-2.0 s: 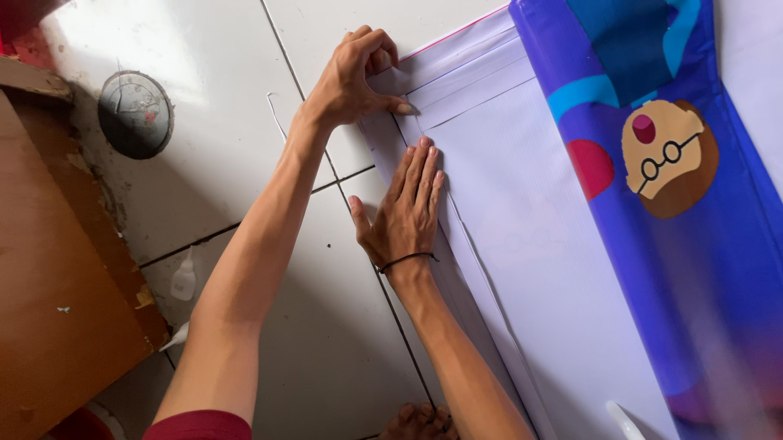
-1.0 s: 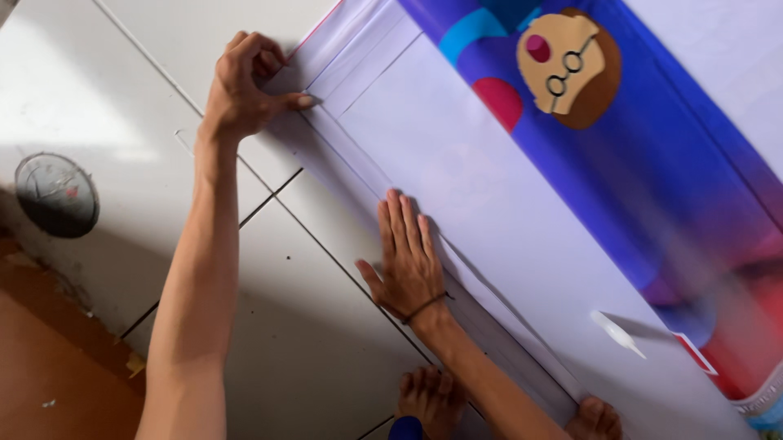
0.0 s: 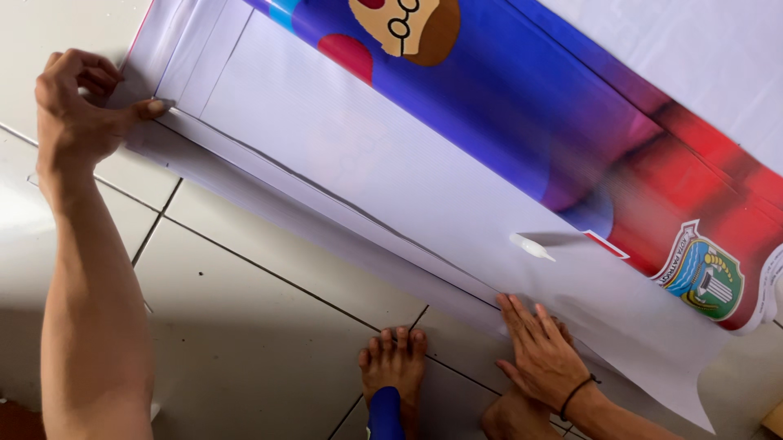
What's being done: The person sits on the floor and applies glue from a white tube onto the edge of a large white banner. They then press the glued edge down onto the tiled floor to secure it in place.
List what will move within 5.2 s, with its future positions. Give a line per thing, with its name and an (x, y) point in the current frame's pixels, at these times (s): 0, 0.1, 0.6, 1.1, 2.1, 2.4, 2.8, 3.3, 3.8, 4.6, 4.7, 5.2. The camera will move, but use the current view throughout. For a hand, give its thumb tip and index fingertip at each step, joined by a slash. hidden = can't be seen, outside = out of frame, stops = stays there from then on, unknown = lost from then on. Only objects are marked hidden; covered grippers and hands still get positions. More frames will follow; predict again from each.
small white glue bottle: (532, 247) (532, 247) (532, 247) (457, 214) (193, 124) (218, 143) (311, 208) (434, 284) (559, 316) (418, 225) (418, 225) (427, 228)
large printed banner with white back: (477, 159) (482, 161) (486, 156) (464, 130) (399, 108) (402, 108) (416, 120) (454, 144) (474, 157) (453, 143) stops
left hand: (171, 115)/(118, 84) (170, 114)/(121, 88) (165, 124)/(185, 117) (191, 134)/(179, 125) (164, 124)/(153, 136) (163, 123)/(152, 136) (159, 119)/(152, 131) (157, 117)/(157, 121) (412, 359)/(403, 338) (421, 331)/(411, 313) (417, 333)/(412, 317) (417, 354)/(414, 324)
right hand: (497, 370)/(503, 313) (508, 376)/(516, 319) (520, 278)/(550, 241) (452, 228)/(460, 215) (196, 135)/(190, 114) (227, 155)/(218, 139) (321, 216)/(312, 206) (443, 291)/(435, 279) (559, 327)/(554, 323) (466, 225)/(465, 189) (455, 234)/(444, 197) (425, 245)/(426, 228)

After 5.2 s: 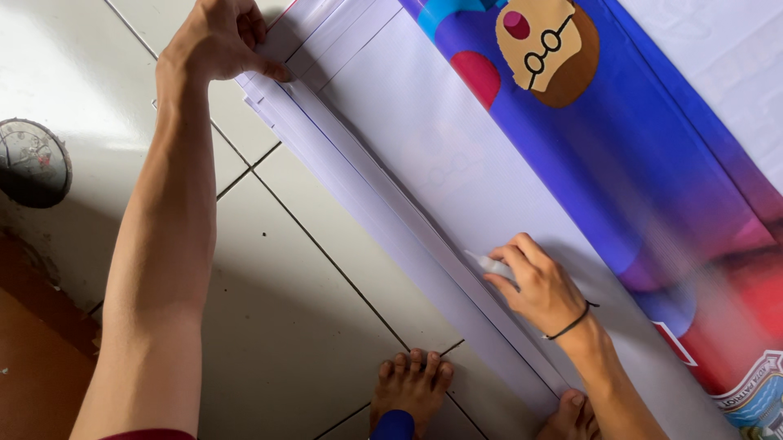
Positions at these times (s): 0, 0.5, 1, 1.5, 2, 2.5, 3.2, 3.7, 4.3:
small white glue bottle: (495, 266) (523, 243) (529, 238) stops
large printed banner with white back: (551, 189) (549, 183) (535, 165) (547, 170) (561, 190) (568, 197) (566, 197) (539, 195) (546, 204)
left hand: (442, 388)/(448, 357) (455, 368)/(450, 341) (426, 301)/(406, 283) (293, 88)/(266, 55) (291, 85)/(264, 52) (288, 83)/(256, 54) (391, 87)/(355, 42) (370, 182)/(384, 153) (419, 279)/(457, 264)
right hand: (488, 283)/(496, 266) (506, 240)/(522, 237) (385, 274)/(397, 242) (279, 177)/(300, 112) (376, 280)/(406, 227) (442, 356)/(471, 305) (508, 428)/(534, 378) outside/(555, 395) outside/(559, 416)

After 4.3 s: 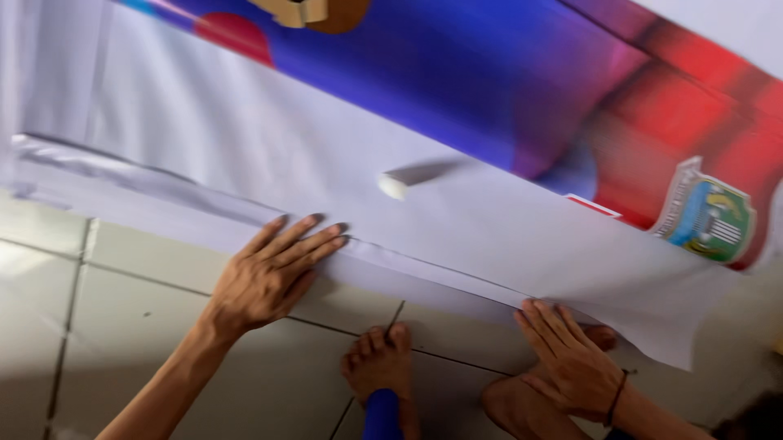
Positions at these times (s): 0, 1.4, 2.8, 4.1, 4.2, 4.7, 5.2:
large printed banner with white back: (410, 128) (399, 109) (415, 117) (409, 113) (414, 114) (409, 120) (410, 124)
left hand: (314, 275)/(340, 243) (75, 162)/(29, 133) (102, 152)/(35, 105) (191, 203)/(171, 169) (178, 197)/(157, 163) (106, 175)/(89, 165) (323, 264)/(325, 234)
right hand: (518, 380)/(516, 320) (331, 314)/(311, 268) (195, 278)/(169, 211) (482, 291)/(490, 269) (477, 287)/(484, 271) (473, 289)/(477, 274) (445, 316)/(447, 283)

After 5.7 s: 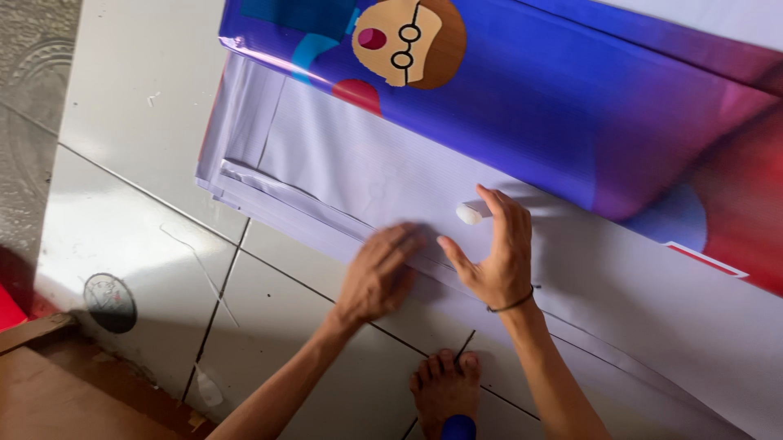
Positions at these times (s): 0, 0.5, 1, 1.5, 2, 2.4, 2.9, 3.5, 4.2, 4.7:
small white glue bottle: (469, 214) (594, 310) outside outside outside outside outside outside stops
large printed banner with white back: (502, 171) (502, 171) (498, 175) (524, 180) (558, 189) (585, 201) (584, 207) (586, 203) (591, 211) (622, 222)
left hand: (416, 275)/(424, 248) (322, 210)/(316, 170) (626, 408)/(673, 371) (533, 367)/(568, 331) (538, 381)/(557, 327) (604, 409)/(642, 372) (480, 388)/(516, 330) (666, 426)/(718, 394) (675, 421)/(723, 387) outside
right hand: (445, 244)/(484, 196) (570, 307)/(572, 286) outside outside outside outside outside/(779, 423) outside/(760, 434) outside outside

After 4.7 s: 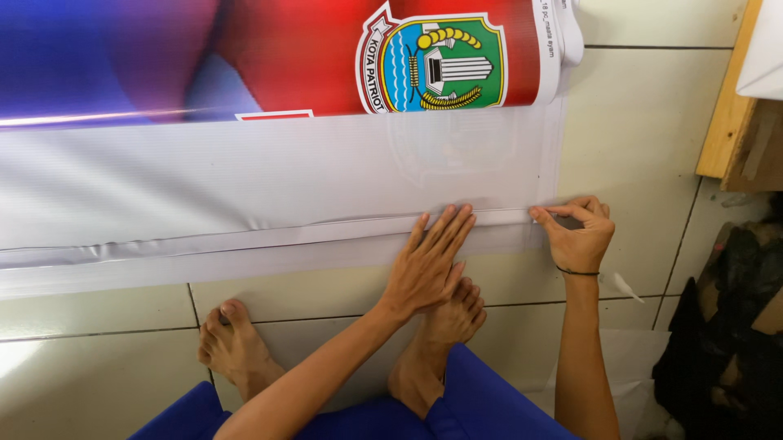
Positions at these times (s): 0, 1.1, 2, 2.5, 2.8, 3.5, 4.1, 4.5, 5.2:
small white glue bottle: (625, 286) (625, 286) (625, 286) (625, 286) (625, 286) (509, 220) (348, 227) (360, 237) (466, 237)
large printed banner with white back: (214, 128) (251, 129) (242, 128) (247, 131) (209, 131) (188, 138) (199, 159) (204, 164) (220, 159)
left hand: (462, 268)/(475, 223) (463, 266)/(483, 229) (323, 289)/(331, 243) (503, 266)/(521, 225) (419, 247)/(423, 214) (306, 236)/(313, 237) (292, 243)/(308, 233) (291, 242)/(309, 231) (288, 244)/(303, 236)
right hand: (531, 216)/(549, 219) (465, 274)/(479, 224) (493, 262)/(531, 221) (509, 255)/(532, 220) (552, 286)/(571, 282) (499, 228)/(503, 213) (355, 237)/(347, 228) (370, 249)/(364, 240) (475, 246)/(469, 236)

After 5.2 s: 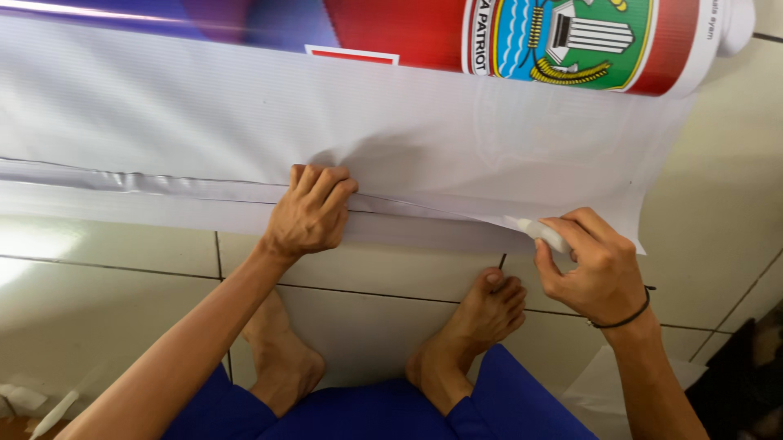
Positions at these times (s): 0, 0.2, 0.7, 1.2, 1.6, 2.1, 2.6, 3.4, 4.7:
small white glue bottle: (543, 233) (576, 237) (646, 251) (676, 254) (727, 261) (708, 261) (702, 258) stops
large printed banner with white back: (269, 92) (274, 93) (297, 94) (306, 95) (300, 91) (290, 87) (268, 83) (281, 83) (303, 88)
left hand: (332, 204)/(351, 197) (331, 205)/(350, 197) (331, 204)/(347, 197) (332, 202)/(347, 198) (337, 201)/(348, 198) (339, 201)/(348, 195) (324, 195)/(342, 193) (321, 180)/(329, 179) (361, 221)/(373, 212)
right hand: (545, 243)/(541, 231) (575, 248)/(574, 235) (642, 259)/(640, 253) (672, 263)/(673, 253) (698, 272)/(718, 267) (693, 253)/(710, 241) (579, 301)/(590, 291) (349, 272)/(335, 215) (534, 289)/(533, 231)

